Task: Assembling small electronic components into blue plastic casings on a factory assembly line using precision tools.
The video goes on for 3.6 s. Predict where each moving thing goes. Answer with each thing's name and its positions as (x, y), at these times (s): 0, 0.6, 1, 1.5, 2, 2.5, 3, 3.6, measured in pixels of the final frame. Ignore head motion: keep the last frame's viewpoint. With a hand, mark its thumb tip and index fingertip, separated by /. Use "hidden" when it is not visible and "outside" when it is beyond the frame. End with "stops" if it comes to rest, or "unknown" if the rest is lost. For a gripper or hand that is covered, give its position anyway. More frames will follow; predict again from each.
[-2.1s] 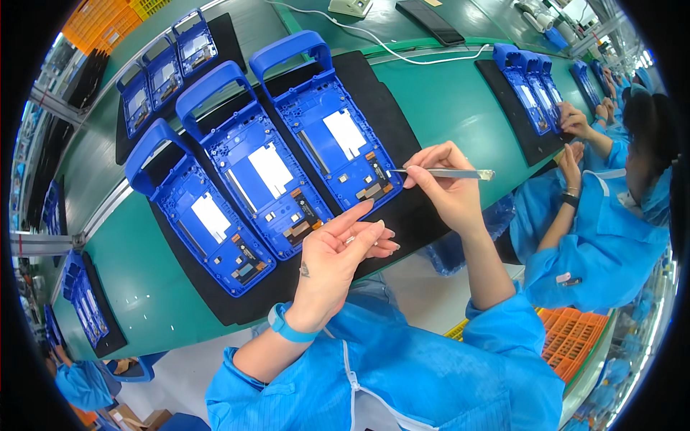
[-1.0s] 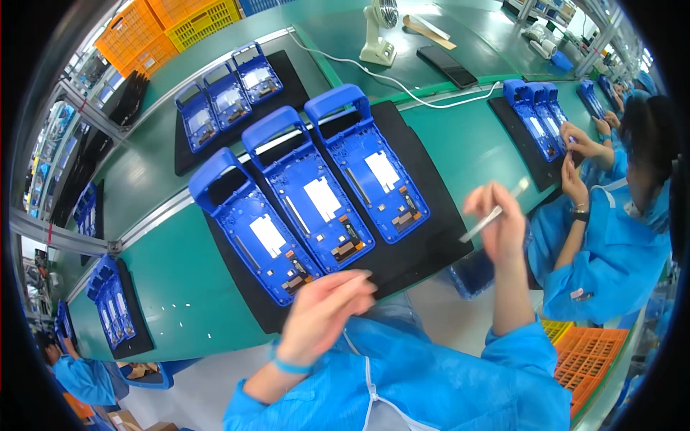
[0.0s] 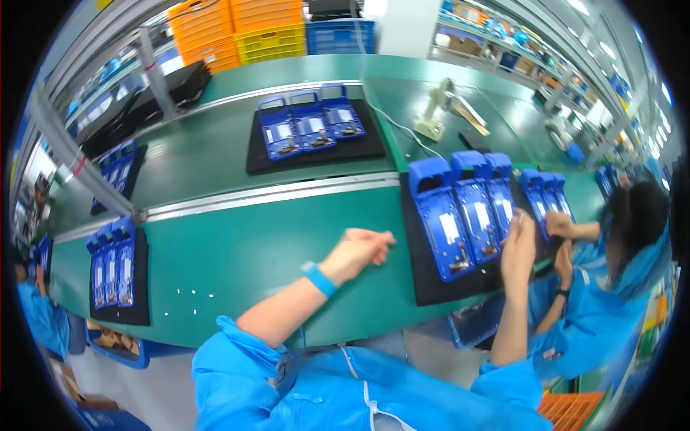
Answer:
metal tweezers: (515, 219) (374, 245) (368, 219) (408, 284) (384, 285) (392, 287) (302, 299) (303, 296)
black mat with three blue casings: (315, 131) (325, 132) (274, 206) (308, 276) (301, 265) (318, 265) stops
left hand: (378, 232)/(381, 240) (263, 155)/(254, 166) (212, 259)/(198, 272) (232, 337)/(215, 345) (224, 310)/(220, 320) (231, 284)/(232, 292) (249, 312)/(258, 312) (256, 315)/(264, 314)
right hand: (512, 222)/(512, 217) (371, 249)/(367, 249) (369, 226)/(374, 216) (407, 290)/(412, 288) (383, 288)/(396, 280) (389, 272)/(383, 276) (286, 303)/(290, 298) (288, 303)/(292, 296)

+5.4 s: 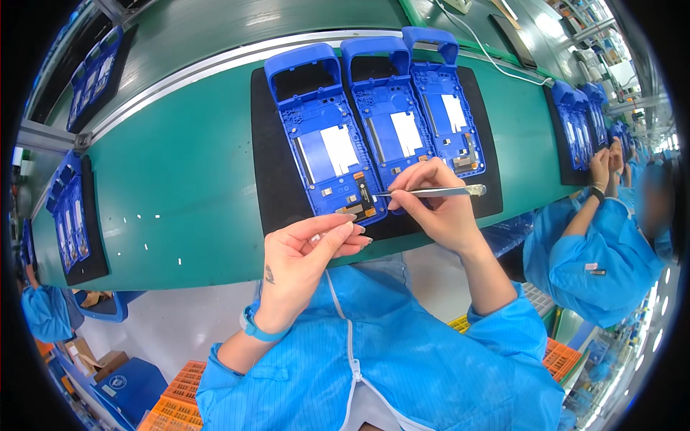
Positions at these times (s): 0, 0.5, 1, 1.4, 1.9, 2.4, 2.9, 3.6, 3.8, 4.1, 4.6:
metal tweezers: (433, 192) (436, 190) (435, 189) (441, 206) (453, 188) (452, 186) (453, 191) (485, 181) stops
handful of small white components: hidden hidden (320, 237) (343, 236) (349, 231) (350, 231) (360, 221) (389, 217) (392, 215) (392, 214) hidden
right hand: (400, 195)/(412, 187) (400, 193)/(413, 187) (400, 195)/(414, 186) (408, 222)/(421, 209) (420, 191)/(433, 185) (418, 191)/(431, 184) (418, 193)/(432, 187) (458, 178)/(470, 176) (453, 181)/(465, 177) stops

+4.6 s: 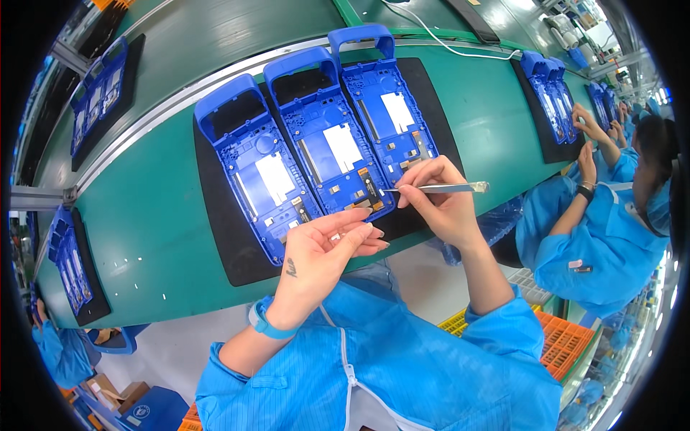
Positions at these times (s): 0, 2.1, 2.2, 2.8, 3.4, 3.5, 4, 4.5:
metal tweezers: (438, 189) (447, 185) (445, 188) (474, 160) (474, 159) (474, 160) (483, 171) (542, 282)
handful of small white components: hidden (368, 210) (371, 212) (387, 198) (386, 198) (387, 198) (393, 197) hidden
right hand: (405, 191)/(418, 185) (421, 183)/(434, 177) (421, 188)/(434, 181) (447, 153)/(459, 152) (450, 153)/(461, 153) (450, 153)/(461, 153) (456, 168)/(471, 167) (538, 270)/(542, 274)

